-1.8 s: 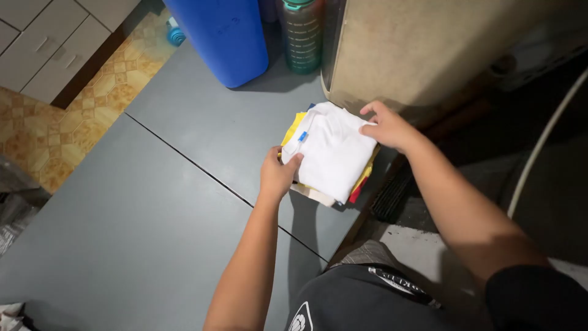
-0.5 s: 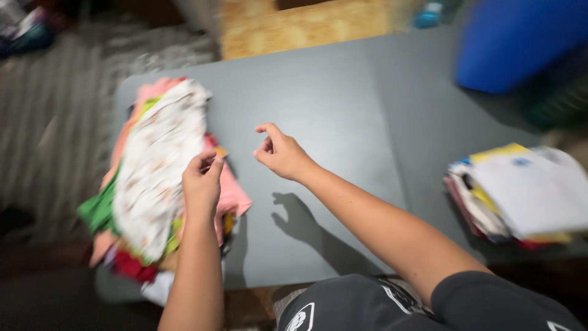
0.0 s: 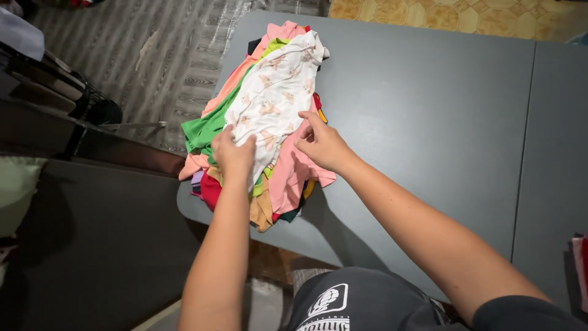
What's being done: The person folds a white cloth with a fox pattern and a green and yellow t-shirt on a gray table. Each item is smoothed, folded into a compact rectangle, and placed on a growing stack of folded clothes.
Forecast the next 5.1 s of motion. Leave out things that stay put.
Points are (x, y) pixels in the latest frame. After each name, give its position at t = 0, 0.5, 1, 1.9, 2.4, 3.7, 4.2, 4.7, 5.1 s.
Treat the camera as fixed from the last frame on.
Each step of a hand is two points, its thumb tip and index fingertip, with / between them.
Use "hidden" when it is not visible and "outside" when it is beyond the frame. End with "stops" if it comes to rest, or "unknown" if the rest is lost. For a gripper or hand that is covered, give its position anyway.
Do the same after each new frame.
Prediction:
white fox-print t-shirt: (274, 101) (273, 89) (467, 114) outside (543, 207) outside outside outside (586, 196)
left hand: (252, 138)/(231, 127) (289, 128)/(289, 112) (348, 50)/(351, 39) (487, 124)/(479, 127) (479, 157)/(487, 157) (491, 209)/(498, 204) (489, 254)/(478, 245) (395, 124)/(392, 131) (375, 114)/(363, 107)
right hand: (298, 143)/(301, 115) (305, 143)/(309, 103) (485, 103)/(474, 95) outside (524, 166)/(536, 166) (507, 144)/(495, 135) (476, 163)/(466, 152) outside outside

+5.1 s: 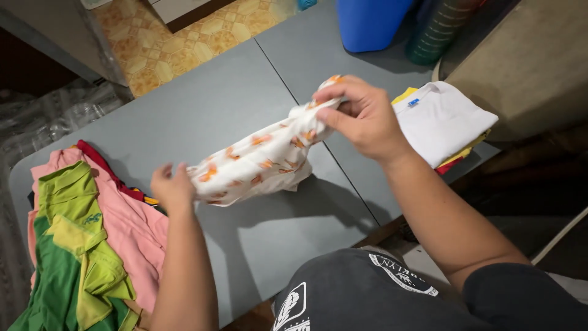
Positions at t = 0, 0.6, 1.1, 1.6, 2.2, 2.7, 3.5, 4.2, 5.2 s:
white fox-print t-shirt: (262, 161) (279, 168) (292, 169) (288, 178) (280, 169) (296, 161) (287, 128) (288, 169) (270, 161)
left hand: (181, 164)/(169, 165) (259, 133)/(271, 131) (296, 165)/(279, 130) (287, 140)/(280, 156) (312, 205)/(319, 190) (278, 172)/(288, 161) (286, 171)/(307, 158) (272, 130)/(272, 108) (273, 137)/(280, 132)
right hand: (321, 114)/(317, 101) (303, 149)/(298, 141) (304, 141)/(293, 137) (300, 154)/(295, 156) (302, 163)/(295, 158) (305, 127)/(295, 127) (292, 71)/(300, 77) (301, 160)/(297, 146) (299, 171)/(293, 146)

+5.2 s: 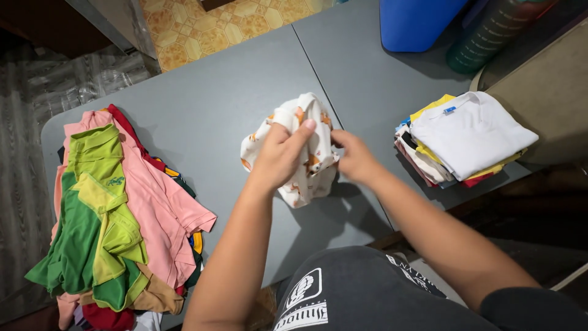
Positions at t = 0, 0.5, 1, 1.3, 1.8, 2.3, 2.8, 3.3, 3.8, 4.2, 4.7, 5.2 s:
white fox-print t-shirt: (299, 147) (298, 158) (288, 141) (297, 137) (286, 143) (321, 156) (288, 149) (310, 150) (270, 115) (280, 142) (271, 161) (292, 152)
left hand: (311, 122)/(316, 118) (304, 139)/(306, 136) (232, 109)/(243, 96) (250, 118)/(245, 95) (284, 112)/(286, 96) (345, 172)/(354, 178) (216, 127)/(227, 129) (298, 138)/(304, 135) (209, 42)/(209, 33) (187, 126)/(171, 119) (310, 140)/(310, 137) (223, 126)/(232, 131)
right hand: (323, 162)/(320, 137) (316, 142)/(313, 133) (349, 113)/(351, 108) (382, 86)/(377, 88) (319, 150)/(311, 154) (294, 159)/(288, 151) (358, 109)/(366, 107) (314, 106)/(306, 99) (338, 162)/(331, 147) (377, 95)/(377, 70) (315, 156)/(299, 125) (350, 129)/(350, 126)

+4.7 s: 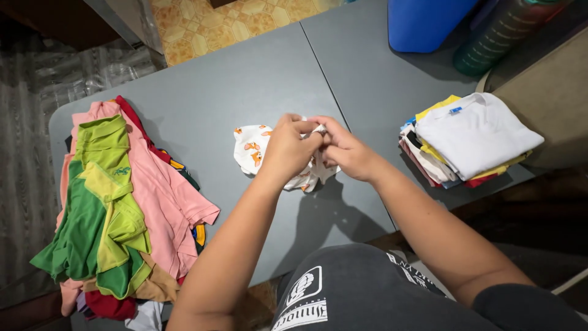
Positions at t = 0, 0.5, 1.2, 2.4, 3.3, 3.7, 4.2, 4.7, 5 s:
white fox-print t-shirt: (280, 156) (301, 150) (329, 145) (260, 89) (241, 91) (258, 106) (277, 116) (291, 139) (305, 146)
left hand: (321, 138)/(320, 135) (238, 118)/(246, 123) (329, 143)/(323, 118) (98, 91)/(89, 82) (49, 85)/(48, 67) (106, 107)/(114, 89) (171, 98)/(168, 87) (264, 109)/(273, 96) (314, 124)/(302, 117)
right hand: (324, 153)/(310, 122) (357, 131)/(357, 128) (336, 93)/(342, 83) unknown

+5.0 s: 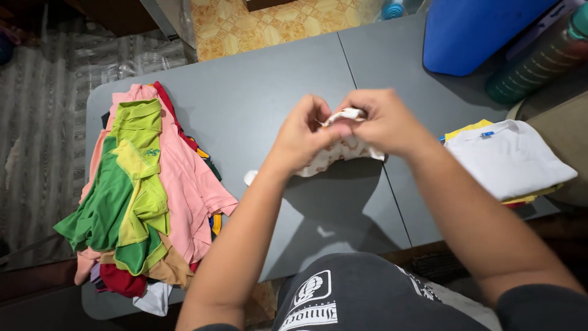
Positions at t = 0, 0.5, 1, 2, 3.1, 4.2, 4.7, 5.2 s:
white fox-print t-shirt: (331, 147) (357, 115) (277, 109) (324, 149) (303, 137) (303, 136) (311, 138) (315, 142)
left hand: (342, 127)/(330, 119) (228, 135)/(239, 128) (151, 92)/(161, 70) (190, 96)/(201, 100) (244, 170)/(230, 166) (258, 215)/(249, 210) (289, 222)/(289, 217) (290, 221)/(290, 216)
right hand: (342, 123)/(336, 109) (445, 17)/(439, 16) (443, 38)/(439, 31) (467, 28)/(465, 29) (388, 153)/(396, 145) (398, 171)/(405, 171) (406, 179)/(400, 177) (298, 218)/(290, 210)

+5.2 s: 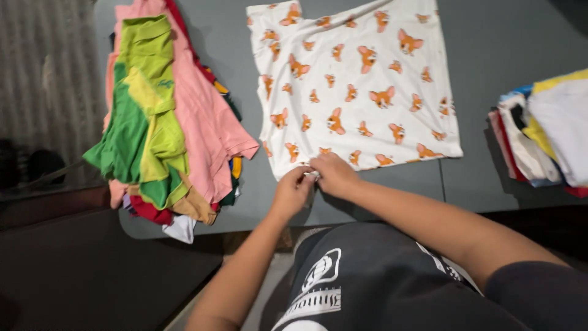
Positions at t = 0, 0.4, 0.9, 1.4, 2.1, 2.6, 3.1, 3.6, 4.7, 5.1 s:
white fox-print t-shirt: (349, 92) (358, 94) (349, 97) (347, 81) (350, 92) (347, 83) (337, 84) (342, 83) (357, 100) (357, 101)
left hand: (311, 180)/(311, 174) (310, 203)/(298, 181) (279, 192)/(287, 184) (282, 121)/(276, 119) (277, 138)/(275, 144) (266, 120)/(267, 119) (257, 119)/(242, 114) (257, 147)/(249, 137) (272, 115)/(258, 113) (274, 118)/(271, 110)
right hand: (320, 178)/(312, 169) (319, 180)/(328, 179) (326, 186)/(322, 182) (395, 118)/(401, 104) (445, 156)/(453, 146) (454, 135)/(441, 136) (427, 102)/(435, 99) (434, 112)/(444, 109) (436, 122)/(433, 99) (434, 127)/(442, 122)

